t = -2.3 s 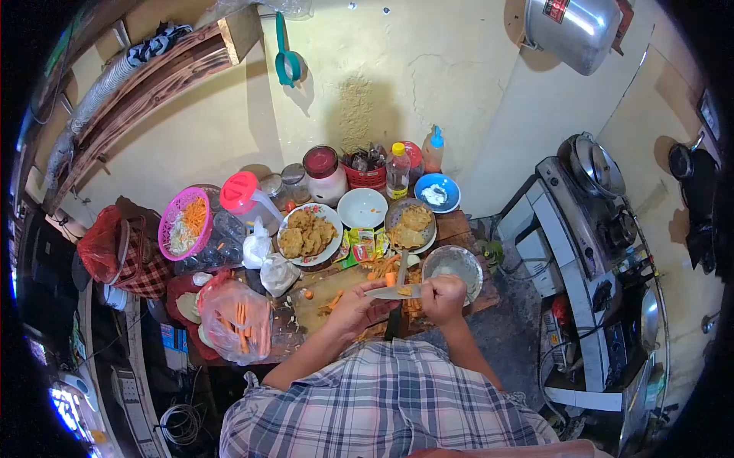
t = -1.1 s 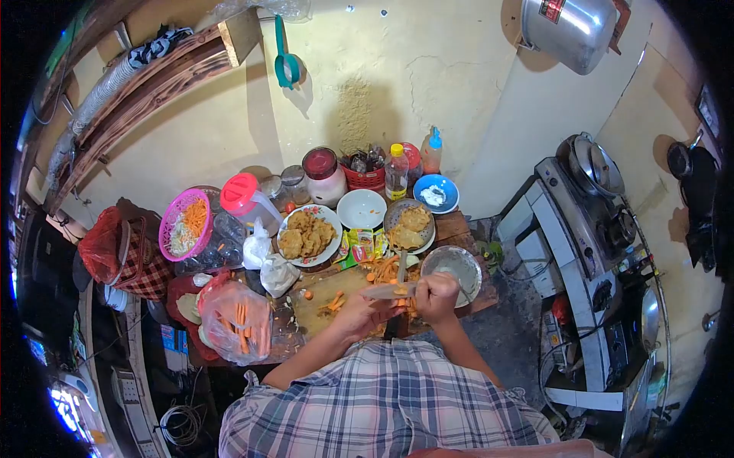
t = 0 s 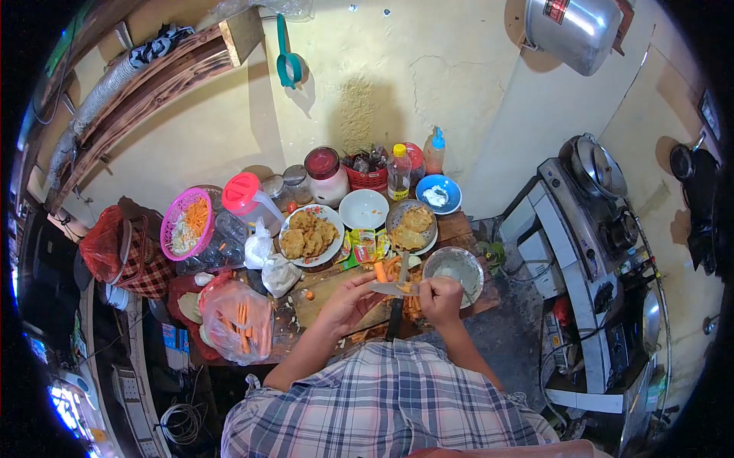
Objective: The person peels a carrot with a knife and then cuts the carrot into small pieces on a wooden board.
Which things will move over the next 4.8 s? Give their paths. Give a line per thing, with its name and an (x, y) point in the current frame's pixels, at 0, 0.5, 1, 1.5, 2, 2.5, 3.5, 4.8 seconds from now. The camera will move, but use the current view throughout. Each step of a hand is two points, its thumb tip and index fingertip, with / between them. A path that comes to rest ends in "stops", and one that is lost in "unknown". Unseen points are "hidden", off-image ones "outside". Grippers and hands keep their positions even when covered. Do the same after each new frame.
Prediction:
long thin carrot piece: (381, 274) (383, 277) (390, 282) (392, 283) (399, 291) (405, 300) (384, 275) (388, 281)
left hand: (375, 282)/(383, 272) (375, 283)/(382, 276) (384, 289)/(392, 283) (383, 290)/(392, 285) (392, 295)/(400, 291) (397, 299)/(402, 293) (374, 281)/(381, 275) (381, 287)/(390, 282)

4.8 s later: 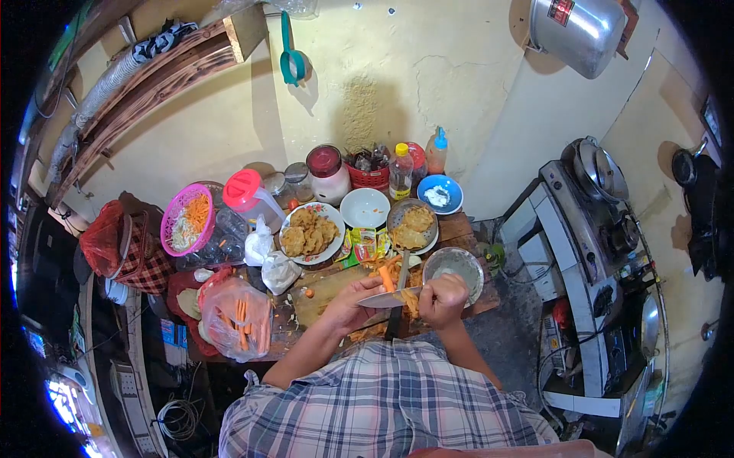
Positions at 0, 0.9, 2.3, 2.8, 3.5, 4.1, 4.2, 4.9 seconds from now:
kitchen knife with wide pointed blade: (390, 299) (391, 300) (393, 294) (392, 297) (397, 260) (413, 282) (414, 283) (382, 282)
long thin carrot piece: (387, 281) (392, 285) (400, 304) (397, 305) (399, 284) (402, 283) (395, 279) (354, 273)
left hand: (379, 286)/(389, 281) (384, 294)/(396, 291) (392, 301)/(402, 297) (386, 298)/(395, 292) (391, 298)/(389, 284) (398, 290)/(405, 273) (391, 285)/(397, 270) (360, 280)/(357, 271)
right hand: (428, 285)/(433, 294) (425, 285)/(433, 297) (429, 282)/(434, 293) (426, 284)/(432, 294) (421, 274)/(425, 280) (430, 293)/(432, 295) (433, 296)/(435, 298) (393, 304)/(401, 305)

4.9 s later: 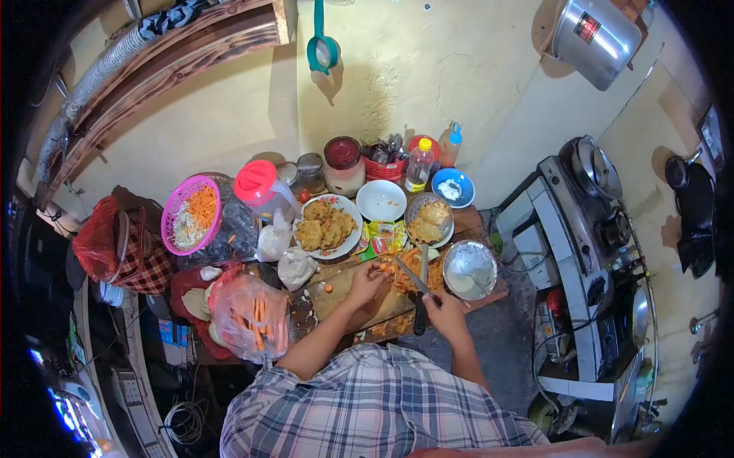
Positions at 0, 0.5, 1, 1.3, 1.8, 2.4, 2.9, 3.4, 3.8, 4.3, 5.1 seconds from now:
kitchen knife with wide pointed blade: (413, 277) (354, 320) (358, 311) (368, 302) (359, 308) (356, 306) (364, 307) (357, 309) stops
long thin carrot piece: (380, 268) (322, 286) (337, 292) (341, 294) (347, 297) stops
left hand: (385, 274)/(382, 266) (323, 290)/(318, 278) (340, 295)/(336, 287) (344, 297)/(342, 291) (348, 302)/(346, 299) stops
right hand: (426, 298)/(431, 299) (370, 327)/(376, 328) (371, 319)/(378, 323) (376, 315)/(383, 323) (368, 317)/(375, 323) (363, 316)/(370, 322) (369, 320)/(374, 327) (363, 318)/(370, 322) stops

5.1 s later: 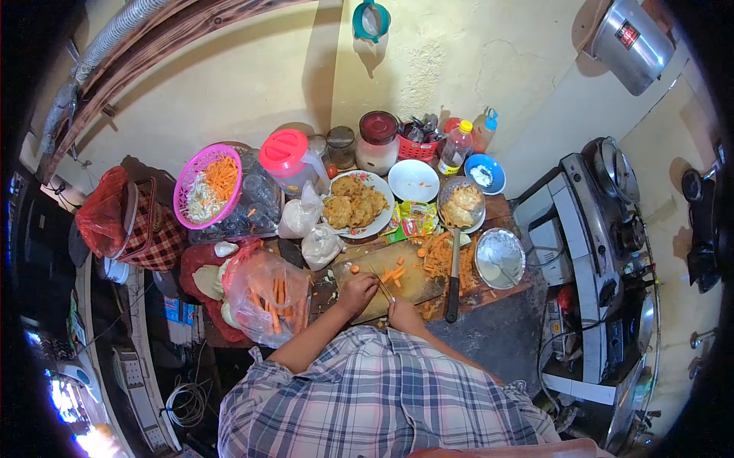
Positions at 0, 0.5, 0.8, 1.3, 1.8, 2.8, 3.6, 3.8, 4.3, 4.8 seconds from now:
kitchen knife with wide pointed blade: (385, 292) (385, 290) (385, 284) (384, 288) (384, 290) (391, 292) (394, 286) (392, 281) (411, 287) (420, 289)
short thick carrot piece: (354, 269) (354, 269) (354, 269) (354, 269) (354, 269) (354, 269) (355, 267) (362, 261) (391, 269) (398, 276)
left hand: (377, 287)/(376, 283) (377, 286)/(376, 282) (377, 286)/(376, 283) (376, 286)/(375, 283) (376, 288)/(376, 283) (377, 283)/(376, 278) (358, 272)/(354, 259) (364, 265)/(361, 255) (381, 271)/(392, 263) (387, 283)/(400, 269)
right hand: (390, 302)/(395, 305) (392, 306)/(397, 309) (392, 303)/(398, 307) (391, 302)/(396, 307) (391, 303)/(395, 307) (399, 310)/(403, 314) (401, 305)/(405, 309) (402, 302)/(405, 308) (444, 278)/(448, 288) (455, 279)/(460, 291)

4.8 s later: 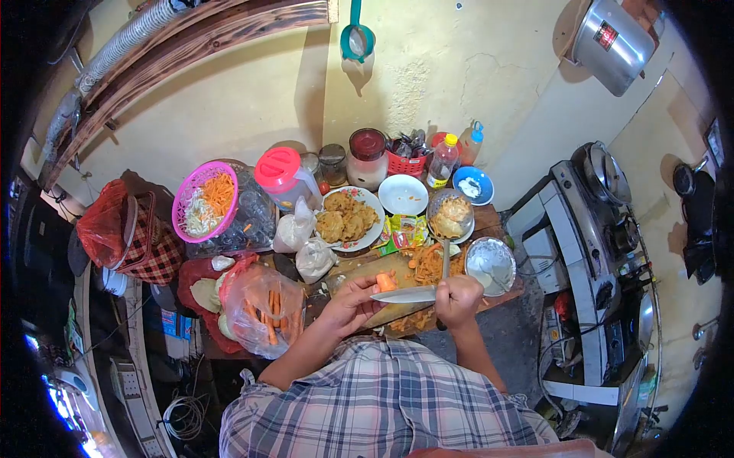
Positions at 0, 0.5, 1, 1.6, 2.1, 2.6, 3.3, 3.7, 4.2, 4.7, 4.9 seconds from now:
kitchen knife with wide pointed blade: (407, 294) (415, 299) (457, 281) (475, 290) (483, 297) (479, 289) (471, 286) (467, 281) (463, 255) (456, 257) (466, 255)
short thick carrot piece: (385, 282) (410, 284) (440, 287) (465, 278) (473, 282) (476, 276) (471, 274) (471, 274) (460, 271) (448, 269) (445, 270)
left hand: (375, 288)/(387, 275) (399, 289)/(409, 280) (433, 293)/(442, 286) (456, 280)/(461, 273) (465, 285)/(467, 277) (468, 277)/(472, 273) (463, 276)/(468, 272) (462, 281)/(465, 276) (455, 274)/(456, 263) (447, 270)/(444, 257) (444, 270)/(442, 258)
right hand: (441, 283)/(447, 295) (452, 285)/(459, 299) (482, 277)/(481, 292) (505, 275)/(508, 288) (515, 282)/(516, 292) (513, 275)/(514, 287) (503, 272)/(506, 285) (498, 271)/(500, 284) (486, 257)/(487, 270) (476, 260)/(488, 269) (471, 267)/(488, 271)

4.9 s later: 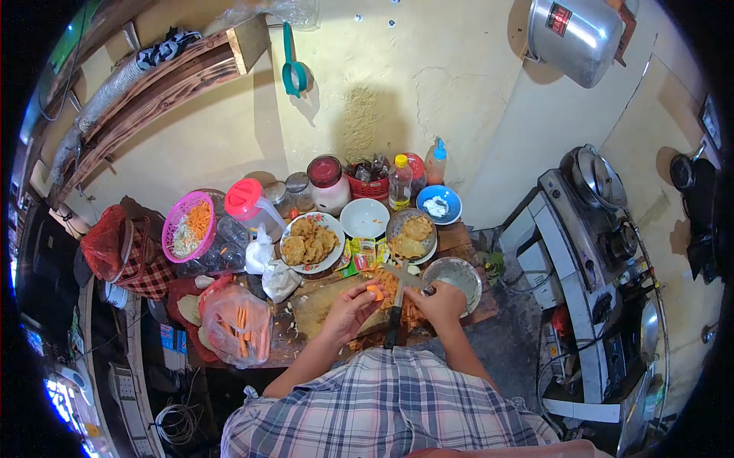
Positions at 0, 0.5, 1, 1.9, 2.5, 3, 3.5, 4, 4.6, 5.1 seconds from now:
kitchen knife with wide pointed blade: (405, 277) (398, 288) (397, 302) (394, 305) (397, 306) (392, 303) (401, 283) (394, 303) stops
short thick carrot piece: (375, 292) (372, 277) (386, 288) (389, 294) (390, 295) (400, 299) (391, 293) stops
left hand: (371, 293)/(375, 280) (369, 284)/(374, 276) (377, 289)/(379, 287) (381, 294)/(386, 293) (380, 298)/(385, 297) (392, 307)/(396, 300) (383, 293)/(389, 288) (375, 291)/(382, 283) (378, 292)/(384, 286) (377, 293)/(381, 288)
right hand: (408, 289)/(432, 294) (421, 284)/(423, 294) (423, 292)/(430, 305) (422, 294)/(427, 305) (426, 295)/(429, 305) (422, 294)/(425, 305) (423, 285)/(424, 298) (422, 292)/(426, 305) stops

